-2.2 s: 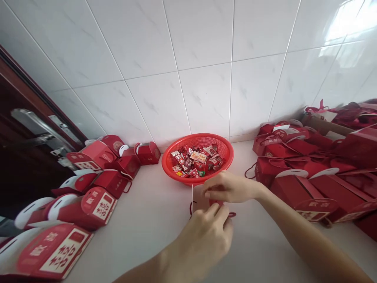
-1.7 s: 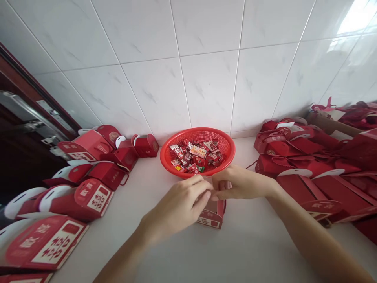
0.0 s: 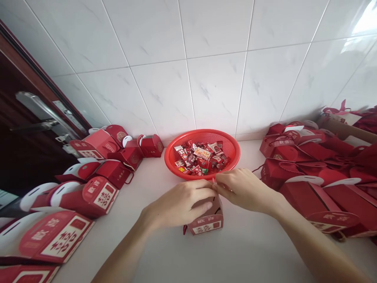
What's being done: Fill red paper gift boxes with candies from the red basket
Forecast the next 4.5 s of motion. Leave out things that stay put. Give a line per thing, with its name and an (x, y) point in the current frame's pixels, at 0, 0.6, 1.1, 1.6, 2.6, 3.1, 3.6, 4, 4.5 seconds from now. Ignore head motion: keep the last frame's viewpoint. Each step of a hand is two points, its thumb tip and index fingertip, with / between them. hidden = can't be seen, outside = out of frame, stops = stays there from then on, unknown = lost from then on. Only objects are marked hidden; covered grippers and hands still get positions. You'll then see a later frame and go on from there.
left hand: (210, 201)/(220, 203) (189, 143)/(191, 146) (206, 140)/(204, 136) (201, 132)/(199, 132) (203, 145)/(207, 145) (207, 147)/(210, 144) (209, 150)/(211, 150) (210, 143)/(212, 143) (196, 143)/(194, 143)
right hand: (215, 183)/(229, 192) (217, 172)/(221, 179) (207, 158)/(215, 163) (213, 144)/(214, 145) (216, 143)/(216, 142) (213, 144)/(214, 146) (218, 137)/(220, 141) (214, 138)/(219, 141) (210, 141)/(222, 146)

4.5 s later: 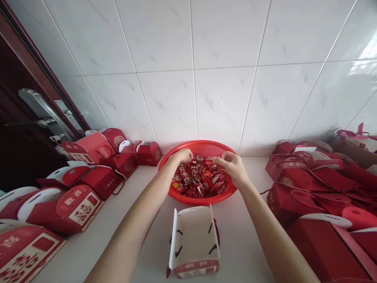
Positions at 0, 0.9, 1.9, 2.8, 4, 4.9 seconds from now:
red snack packet with black character: hidden (212, 152) (213, 150) (216, 155) (221, 157) (221, 157)
left hand: (196, 155)/(195, 154) (210, 148)/(212, 147) (212, 151)/(211, 143) (214, 159)/(216, 149) (211, 153)/(209, 152) (206, 163)/(210, 163)
right hand: (212, 157)/(224, 162) (217, 151)/(220, 154) (227, 151)/(224, 150) (218, 152)/(219, 155) (220, 149)/(219, 151) (224, 148)/(226, 150)

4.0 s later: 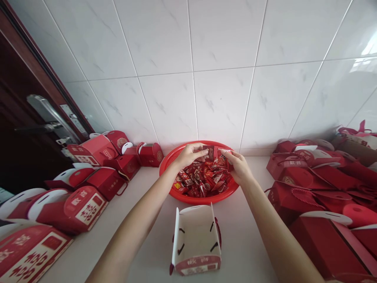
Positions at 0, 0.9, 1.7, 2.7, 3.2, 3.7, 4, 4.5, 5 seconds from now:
small red candy with gold lettering: hidden hidden (212, 150) (185, 179) (195, 183) (194, 186) (195, 182) (193, 181) (196, 182)
red snack packet with black character: (221, 157) (221, 157) (228, 159) (218, 197) (222, 199) (223, 201) (223, 198) (225, 197) (226, 198)
dark red snack packet with white label: hidden hidden hidden (207, 205) (212, 203) (212, 206) (212, 204) (216, 204) (216, 204)
left hand: (211, 153)/(210, 152) (207, 163)/(211, 163) (212, 152)/(211, 148) (195, 175)/(196, 164) (199, 179)/(201, 169) (198, 173)/(200, 170) (200, 176)/(200, 165) (203, 179)/(203, 165) (200, 172)/(200, 173)
right hand: (220, 149)/(219, 151) (223, 148)/(226, 150) (224, 147)/(224, 148) (201, 185)/(201, 176) (202, 180)/(204, 181) (204, 183)/(207, 182) (206, 178)/(210, 179) (207, 178)/(211, 179) (205, 181)/(211, 181)

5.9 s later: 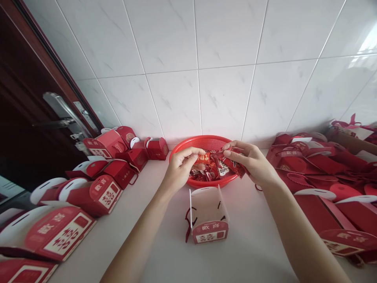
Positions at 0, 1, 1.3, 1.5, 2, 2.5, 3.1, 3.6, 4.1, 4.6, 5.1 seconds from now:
small red candy with gold lettering: (204, 157) (209, 214) (209, 214) (209, 214) (209, 214) (209, 214) (209, 214) (209, 214) hidden hidden hidden
red snack packet with black character: (233, 165) (230, 167) (231, 165) (230, 165) (226, 166) (215, 165) (208, 165) (189, 156) (195, 160) (205, 166) (204, 167)
dark red snack packet with white label: (222, 167) (220, 170) (220, 166) (218, 167) (216, 167) (206, 169) (195, 172) (172, 165) (179, 170) (190, 174) (189, 176)
red snack packet with round gold emblem: hidden hidden hidden hidden hidden hidden (220, 165) (204, 193) (202, 210) stops
left hand: (202, 154)/(205, 154) (199, 205)/(221, 203) (201, 192)/(215, 190) (201, 189)/(215, 186) (205, 182)/(207, 187) (211, 165)/(209, 153) (207, 158)/(205, 157) (183, 149)/(183, 146) (192, 154)/(192, 151) (202, 159)/(204, 158) (203, 154)/(199, 168)
right hand: (223, 151)/(225, 152) (221, 152)/(224, 155) (222, 148)/(225, 150) (221, 146)/(225, 151) (221, 147)/(222, 153) (213, 152)/(213, 157) (215, 149)/(217, 157) (202, 189)/(192, 187) (212, 177)/(204, 182) (208, 170)/(212, 171) (208, 176)/(210, 172)

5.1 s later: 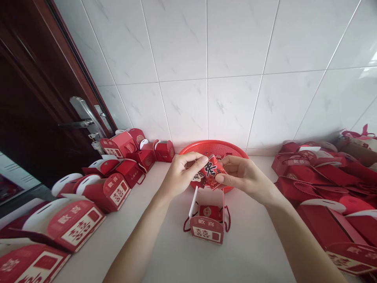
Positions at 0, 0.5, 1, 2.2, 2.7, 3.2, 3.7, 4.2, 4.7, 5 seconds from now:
red snack packet with black character: (212, 170) (214, 163) (215, 162) (220, 173) (219, 175) (220, 175) (220, 172) (224, 167) (221, 167) (220, 170)
dark red snack packet with white label: (197, 178) (202, 182) (202, 182) (203, 196) (202, 197) (201, 196) (200, 193) (202, 191) (201, 189) (187, 173)
left hand: (211, 157)/(207, 171) (218, 170)/(211, 174) (217, 167)/(208, 175) (221, 185)/(205, 190) (218, 186)/(203, 192) (219, 186)/(205, 193) (216, 182)/(209, 188) (217, 178)/(208, 187) (215, 178)/(210, 185) (198, 162)/(200, 163)
right hand: (216, 178)/(217, 175) (215, 170)/(215, 167) (215, 170)/(215, 165) (224, 158)/(227, 166) (224, 159)/(226, 166) (225, 163)/(226, 170) (225, 164)/(225, 167) (228, 159)/(230, 162) (228, 157)/(229, 163) (223, 161)/(226, 167)

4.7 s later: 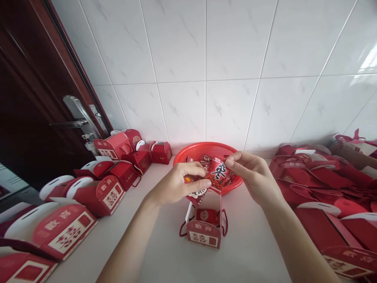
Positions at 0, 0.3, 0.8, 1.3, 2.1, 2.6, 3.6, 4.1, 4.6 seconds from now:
red paper gift box with cord handles: (204, 220) (204, 220) (204, 220) (204, 220) (204, 220) (206, 222) (213, 223) (215, 238) (217, 237)
red snack packet with black character: (219, 171) (218, 173) (202, 208) (207, 218) stops
dark red snack packet with white label: (198, 193) (184, 176) (187, 171) (197, 177) (208, 183) (201, 204) (220, 219) (228, 217) (241, 223)
left hand: (213, 181)/(208, 189) (195, 165)/(198, 165) (193, 161)/(197, 157) (200, 169)/(206, 162) (202, 186)/(205, 177) (189, 203)/(195, 207) (195, 201)/(201, 205) (196, 212)/(210, 217) (195, 211)/(212, 217)
right hand: (226, 159)/(227, 166) (221, 164)/(224, 170) (209, 194)/(205, 201) (216, 172)/(215, 179) (212, 180)/(210, 183) (212, 209)/(201, 223) (219, 202)/(213, 210) (228, 203)/(230, 214) (242, 204)/(247, 215)

